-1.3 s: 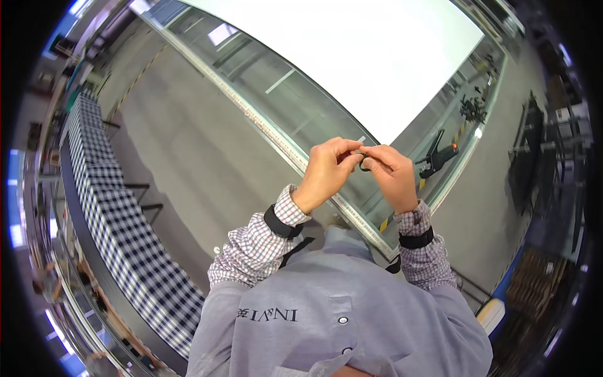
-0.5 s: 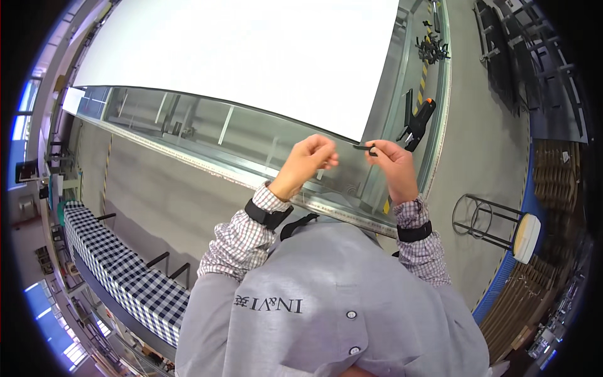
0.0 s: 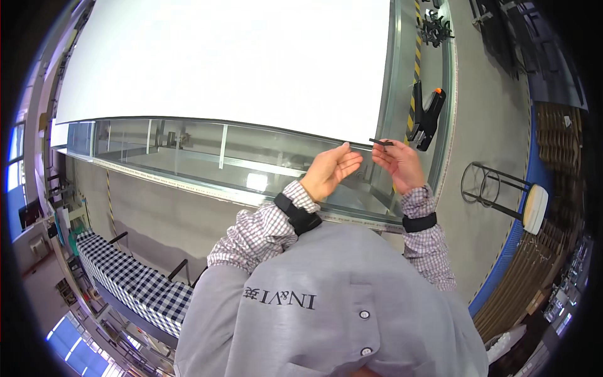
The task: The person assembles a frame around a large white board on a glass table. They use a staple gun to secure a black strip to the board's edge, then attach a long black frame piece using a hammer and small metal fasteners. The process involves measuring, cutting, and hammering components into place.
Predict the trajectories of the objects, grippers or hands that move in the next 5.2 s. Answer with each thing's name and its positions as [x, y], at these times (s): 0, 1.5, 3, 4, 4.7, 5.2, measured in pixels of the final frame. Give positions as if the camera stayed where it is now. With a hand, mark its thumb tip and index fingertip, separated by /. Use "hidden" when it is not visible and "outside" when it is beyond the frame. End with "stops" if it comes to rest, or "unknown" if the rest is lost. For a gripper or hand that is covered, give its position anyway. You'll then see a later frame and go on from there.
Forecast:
black plier stapler: [426, 118] [426, 118] [426, 118] [423, 119] [388, 210] [372, 188]
short black strip: [382, 142] [369, 146] [369, 147] [369, 146] [374, 143] [377, 141]
large white sheet with black edge: [231, 61] [243, 61] [246, 59] [251, 54] [243, 57] [234, 63]
left hand: [344, 145]/[354, 150] [362, 144]/[362, 148] [361, 147]/[363, 156] [358, 145]/[360, 152] [364, 144]/[364, 150] [369, 142]/[369, 149]
right hand: [389, 143]/[382, 140] [376, 147]/[372, 146] [372, 148]/[368, 148] [433, 118]/[414, 107] [388, 224]/[373, 202] [352, 204]/[365, 191]

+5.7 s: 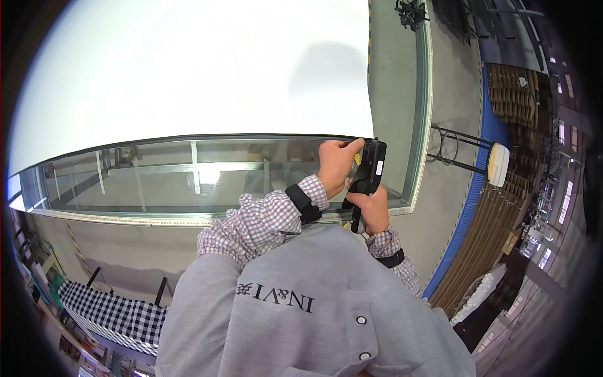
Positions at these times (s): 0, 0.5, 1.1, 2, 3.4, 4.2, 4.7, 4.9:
black plier stapler: [368, 174] [369, 175] [367, 172] [365, 172] [327, 180] [299, 177] [297, 176] [287, 179]
large white sheet with black edge: [198, 71] [202, 76] [201, 76] [204, 77] [192, 50] [177, 66] [150, 75] [129, 75]
left hand: [361, 143]/[361, 153] [363, 141]/[360, 155] [362, 141]/[361, 153] [357, 142]/[355, 149] [268, 129]/[270, 138] [291, 142]/[292, 149] [219, 138]/[221, 145] [173, 132]/[176, 138]
right hand: [350, 196]/[356, 183] [354, 194]/[359, 182] [355, 188]/[358, 185] [353, 191]/[352, 182] [312, 194]/[316, 189] [285, 194]/[289, 188] [283, 182]/[286, 186] [270, 185]/[270, 184]

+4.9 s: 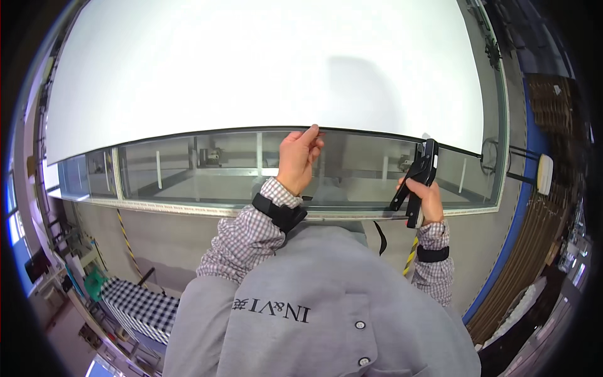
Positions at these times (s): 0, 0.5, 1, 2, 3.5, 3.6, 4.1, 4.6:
black plier stapler: [420, 175] [311, 168] [306, 167] [188, 164] [113, 164] [110, 167] [87, 173] [82, 166]
large white sheet with black edge: [266, 64] [218, 72] [209, 78] [141, 94] [90, 110] [88, 109] [79, 114] [75, 119]
left hand: [316, 127]/[317, 133] [292, 132]/[294, 141] [289, 131]/[291, 141] [179, 135]/[180, 146] [97, 143]/[99, 149] [89, 144]/[91, 149] [81, 146]/[83, 150] [80, 148]/[80, 154]
right hand: [406, 180]/[403, 180] [295, 182]/[301, 181] [291, 178]/[298, 178] [180, 176]/[185, 177] [110, 168]/[114, 170] [107, 172]/[112, 172] [84, 178]/[88, 178] [80, 172]/[83, 172]

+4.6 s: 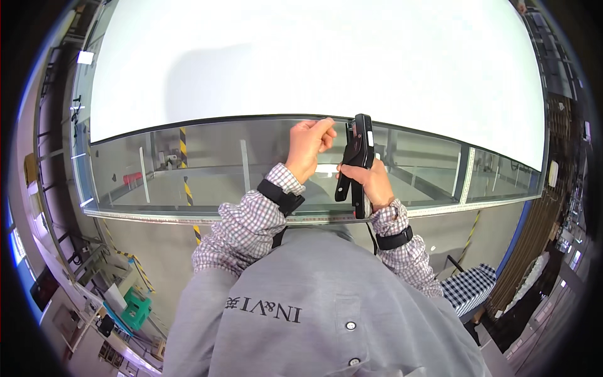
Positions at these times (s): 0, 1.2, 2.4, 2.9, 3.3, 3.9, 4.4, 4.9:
black plier stapler: [359, 158] [209, 160] [130, 164] [120, 166] [123, 171] [165, 196] [217, 222] [217, 222]
large white sheet with black edge: [316, 58] [217, 54] [152, 55] [143, 63] [156, 65] [270, 62] [381, 88] [451, 126]
left hand: [332, 122]/[331, 133] [219, 121]/[220, 129] [136, 129]/[136, 138] [132, 133]/[134, 140] [129, 142]/[130, 149] [126, 139]/[127, 144] [194, 151]/[198, 153] [409, 197]/[405, 195]
right hand: [345, 168]/[346, 168] [220, 168]/[226, 168] [146, 170]/[152, 170] [135, 169]/[141, 169] [132, 176]/[140, 180] [173, 199]/[184, 180] [334, 228]/[343, 221] [448, 230]/[450, 225]

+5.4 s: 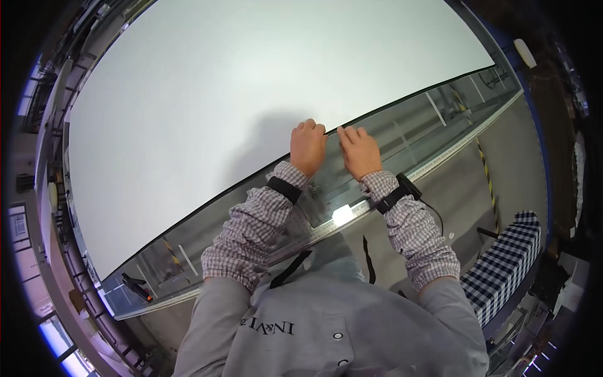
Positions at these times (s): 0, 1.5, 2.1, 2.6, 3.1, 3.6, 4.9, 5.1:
large white sheet with black edge: [250, 94] [227, 115] [121, 150] stops
left hand: [326, 137]/[323, 133] [326, 147]/[323, 140] [211, 322]/[211, 320] [181, 340]/[183, 340] [121, 307]/[123, 307] [104, 262]/[103, 263] [102, 298]/[102, 294] [99, 296]/[99, 292]
right hand: [345, 145]/[342, 132] [347, 141]/[350, 150] [215, 297]/[217, 297] [155, 314]/[156, 312] [131, 304]/[132, 303] [123, 274]/[125, 271] [102, 297]/[97, 295] [101, 292]/[96, 288]

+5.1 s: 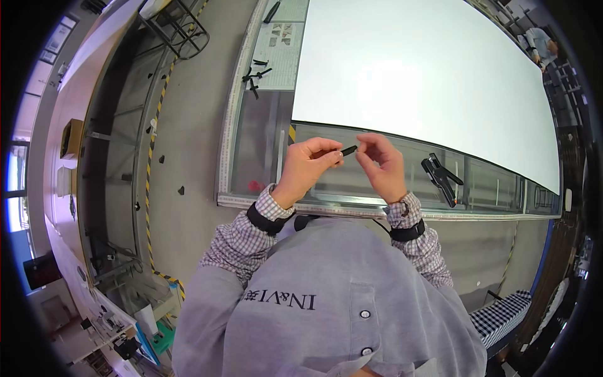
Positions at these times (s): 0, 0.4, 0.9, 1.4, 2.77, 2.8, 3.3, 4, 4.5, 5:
short black strip: [347, 151] [329, 146] [328, 144] [322, 151] [308, 116] stops
large white sheet with black edge: [426, 75] [426, 75] [426, 75] [426, 75] [421, 92] [422, 93] [419, 98] [418, 99] [408, 102] [419, 102]
left hand: [339, 156]/[340, 149] [322, 150]/[323, 142] [320, 151]/[320, 146] [310, 149]/[311, 145] [300, 112]/[299, 107] [300, 112]/[299, 107] [299, 115]/[298, 109] [298, 118]/[298, 123] stops
right hand: [359, 157]/[359, 142] [332, 156]/[332, 152] [330, 151]/[332, 153] [331, 147]/[332, 144] [322, 118]/[320, 125] [322, 119]/[320, 126] [314, 118]/[308, 124] [312, 121]/[307, 127] [318, 126]/[314, 134] [433, 192]/[443, 178]

